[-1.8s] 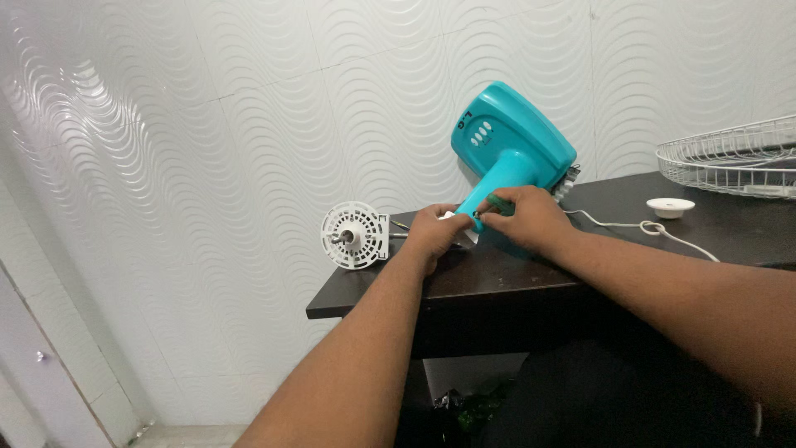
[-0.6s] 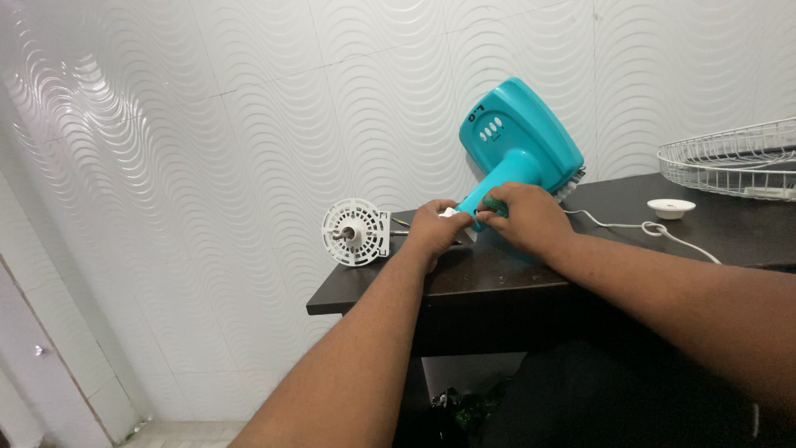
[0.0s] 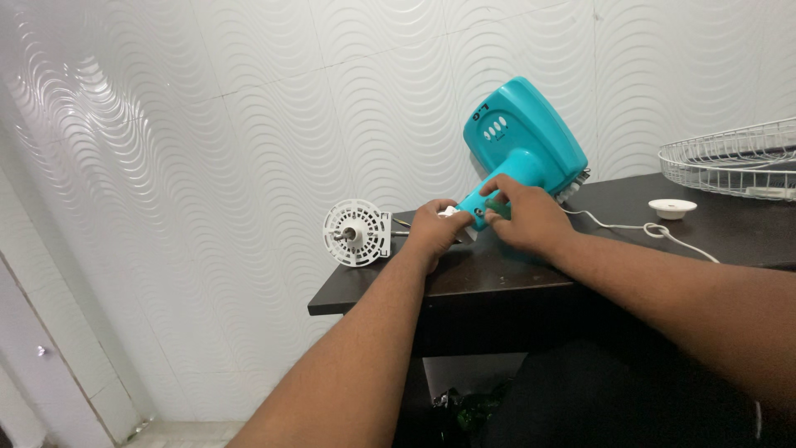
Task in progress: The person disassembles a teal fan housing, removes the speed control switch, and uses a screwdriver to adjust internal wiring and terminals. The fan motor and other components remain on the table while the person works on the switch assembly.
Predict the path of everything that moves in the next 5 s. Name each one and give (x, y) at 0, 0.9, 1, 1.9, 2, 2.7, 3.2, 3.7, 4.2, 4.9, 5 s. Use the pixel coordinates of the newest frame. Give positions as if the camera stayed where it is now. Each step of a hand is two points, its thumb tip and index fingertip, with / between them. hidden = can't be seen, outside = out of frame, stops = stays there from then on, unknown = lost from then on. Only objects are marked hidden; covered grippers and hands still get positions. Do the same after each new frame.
left hand: (469, 220)/(462, 208) (472, 219)/(463, 208) (470, 221)/(462, 209) (469, 218)/(461, 207) (468, 220)/(459, 208) (465, 218)/(457, 207) (464, 215)/(451, 203) stops
right hand: (488, 217)/(488, 195) (479, 218)/(482, 210) (481, 220)/(481, 210) (482, 221)/(481, 207) (480, 218)/(487, 209) (477, 226)/(485, 215) (476, 226)/(483, 215) (475, 235)/(490, 223) (473, 229)/(483, 212) (476, 230)/(481, 205) (473, 227)/(481, 205)

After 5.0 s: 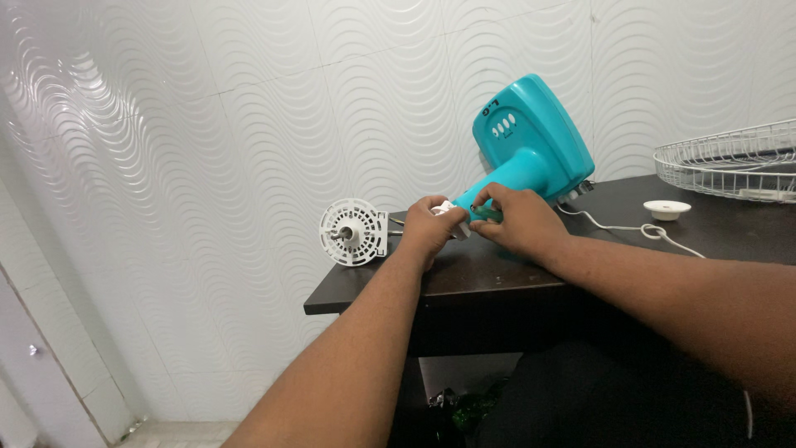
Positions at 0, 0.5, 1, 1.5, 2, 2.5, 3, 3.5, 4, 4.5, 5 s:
left hand: (463, 214)/(446, 201) (463, 214)/(450, 202) (469, 223)/(454, 202) (467, 219)/(458, 207) stops
right hand: (472, 228)/(480, 206) (474, 215)/(478, 207) (480, 207)/(493, 215) (479, 216)/(480, 206) (483, 213)/(481, 203) (479, 219)/(481, 208) (477, 221)/(480, 205) (475, 220)/(487, 212) (473, 221)/(486, 216) stops

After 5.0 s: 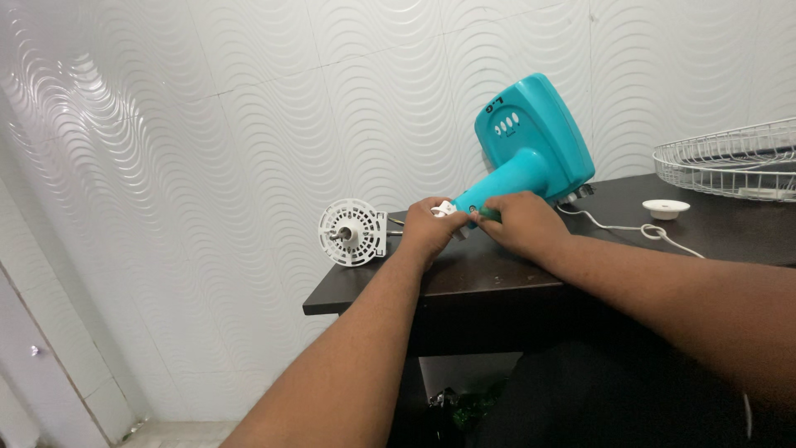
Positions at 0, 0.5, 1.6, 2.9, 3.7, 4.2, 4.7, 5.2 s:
teal fan base housing: (529, 148) (529, 148) (531, 150) (529, 148) (529, 149) (553, 145) (573, 158) (569, 162)
green-handled screwdriver: (488, 214) (488, 211) (488, 211) (488, 210) (489, 212) (503, 199) (513, 189) (517, 180)
left hand: (469, 218)/(460, 208) (468, 218)/(460, 209) (467, 219)/(461, 211) (467, 219)/(462, 210) (466, 219)/(459, 209) (466, 229)/(451, 199) (458, 222)/(459, 192) (459, 228)/(457, 188)
right hand: (474, 219)/(489, 219) (473, 221)/(482, 209) (473, 221)/(479, 210) (472, 221)/(475, 209) (473, 218)/(489, 217) (483, 198)/(493, 224) (491, 181)/(501, 215) (488, 178)/(496, 201)

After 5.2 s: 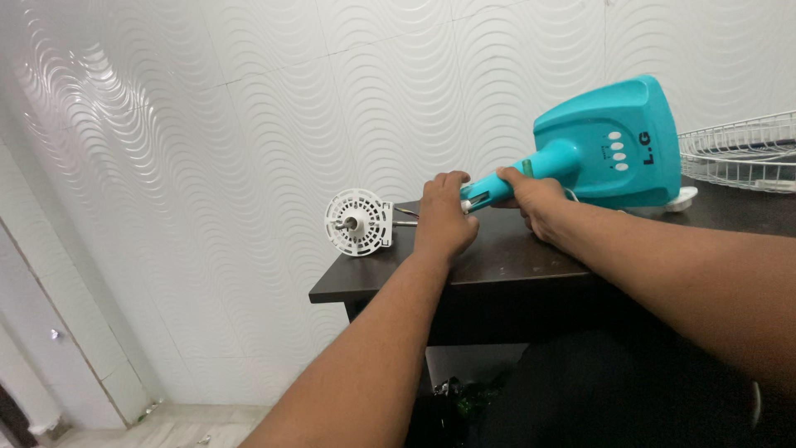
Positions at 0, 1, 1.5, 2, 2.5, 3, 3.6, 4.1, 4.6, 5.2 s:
teal fan base housing: (582, 152) (577, 144) (574, 136) (564, 133) (557, 134) (565, 133) (563, 133) (568, 128) (568, 139) (559, 137)
green-handled screwdriver: (527, 171) (526, 168) (527, 168) (517, 169) (502, 185) (497, 189) (494, 192) (490, 193) (500, 198) (496, 201)
left hand: (468, 219)/(466, 178) (455, 190)/(455, 195) (459, 188)/(452, 191) (461, 194)/(450, 192) (455, 190)/(447, 192) (453, 192)/(445, 190) (454, 193)/(446, 190) (469, 193)/(455, 188) (472, 200)/(460, 188) (472, 200)/(464, 195)
right hand: (499, 168)/(506, 192) (496, 169)/(503, 183) (503, 162)/(505, 187) (503, 164)/(505, 172) (484, 186)/(493, 183) (482, 193)/(488, 185) (478, 194)/(486, 188) (494, 192)/(502, 198) (491, 201)/(504, 211) (498, 195)/(513, 206)

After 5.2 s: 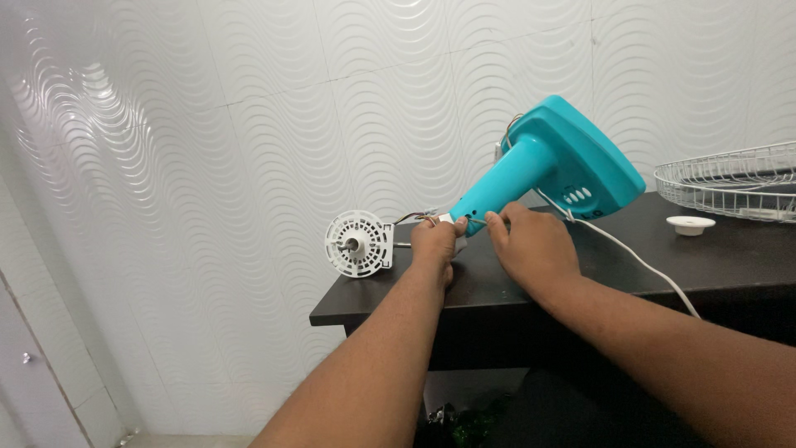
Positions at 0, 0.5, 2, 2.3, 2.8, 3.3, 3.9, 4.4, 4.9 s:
green-handled screwdriver: (488, 223) (503, 225) (492, 227) (490, 228) (500, 228) (492, 229) (490, 225) (488, 232) (488, 233)
left hand: (463, 221)/(456, 215) (467, 224)/(456, 214) (468, 224)/(458, 217) (467, 224)/(463, 219) (476, 223)/(470, 224) (477, 226)/(470, 232) (478, 223)/(473, 228) (477, 229)/(466, 227) (480, 229)/(470, 230)
right hand: (489, 217)/(504, 228) (488, 219)/(506, 226) (485, 231)/(497, 219) (482, 235)/(493, 228) (491, 232)/(502, 226) (495, 231)/(505, 238) (500, 232)/(511, 231) (494, 239)/(490, 247) (492, 240)/(504, 244)

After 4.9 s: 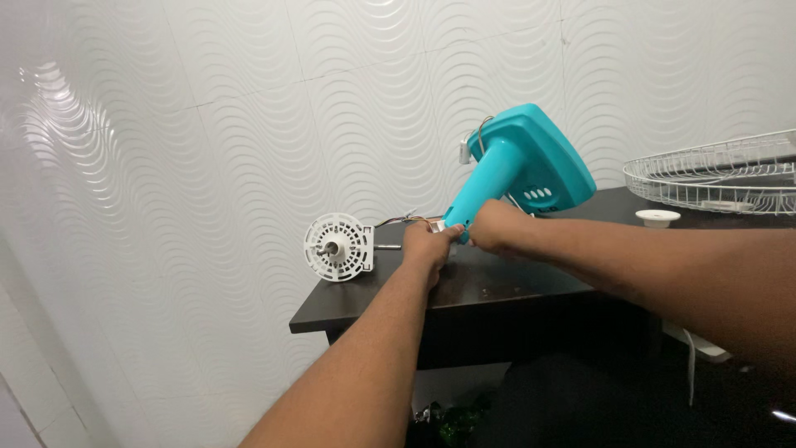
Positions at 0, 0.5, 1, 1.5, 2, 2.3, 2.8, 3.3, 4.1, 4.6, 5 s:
teal fan base housing: (516, 161) (521, 162) (517, 159) (519, 160) (525, 161) (528, 161) (512, 161) (512, 163) (520, 146) (538, 151) (547, 160)
green-handled screwdriver: (469, 232) (470, 233) (470, 234) (470, 235) (470, 236) (471, 236) (496, 205) (552, 217) (638, 233) hidden hidden
left hand: (462, 228)/(452, 230) (461, 231)/(449, 228) (460, 226)/(451, 229) (460, 225)/(451, 229) (463, 228)/(449, 237) (461, 228)/(451, 233) (437, 213)/(444, 225) (424, 211)/(434, 225) (417, 203)/(430, 220) (405, 203)/(420, 215) (401, 219)/(362, 209)
right hand: (473, 239)/(484, 242) (471, 241)/(479, 240) (478, 232)/(483, 242) (489, 237)/(490, 236) (466, 239)/(470, 236) (472, 237)/(466, 245) (497, 214)/(502, 199) (622, 238)/(629, 234) (559, 160)/(587, 142) (567, 170)/(605, 176) (572, 193)/(603, 203)

